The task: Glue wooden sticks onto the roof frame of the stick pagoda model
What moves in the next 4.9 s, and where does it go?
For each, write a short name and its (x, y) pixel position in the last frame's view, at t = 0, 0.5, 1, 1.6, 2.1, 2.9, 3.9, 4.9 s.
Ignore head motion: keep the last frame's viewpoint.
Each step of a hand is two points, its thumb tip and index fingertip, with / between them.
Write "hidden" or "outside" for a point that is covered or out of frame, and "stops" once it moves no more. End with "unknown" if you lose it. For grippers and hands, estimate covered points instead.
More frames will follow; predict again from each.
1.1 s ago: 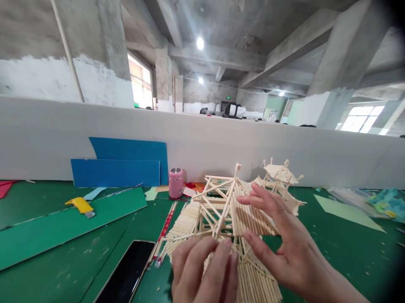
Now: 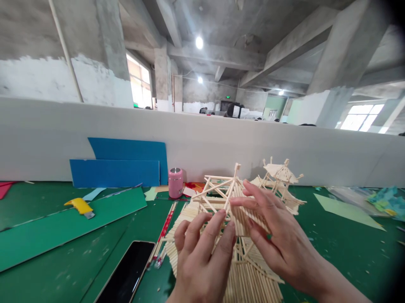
right hand: (255, 224)/(245, 185) (253, 224)/(242, 184) (253, 224)/(242, 185) (256, 220)/(250, 180) (252, 219)/(242, 183) (249, 218)/(238, 188) (253, 217)/(241, 185) (257, 215)/(248, 181)

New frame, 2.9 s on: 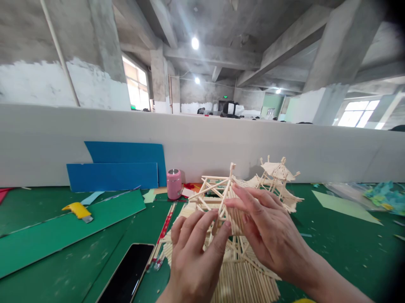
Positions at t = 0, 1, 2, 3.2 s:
left hand: (217, 234)/(229, 226) (214, 235)/(228, 225) (213, 235)/(227, 227) (211, 238)/(220, 224)
right hand: (244, 218)/(232, 188) (247, 216)/(234, 185) (251, 214)/(241, 181) (261, 212)/(259, 179)

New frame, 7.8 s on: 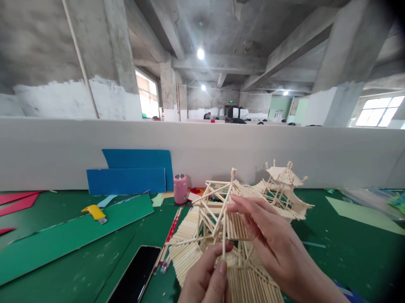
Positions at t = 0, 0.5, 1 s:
long wooden stick: hidden (224, 240) (229, 259)

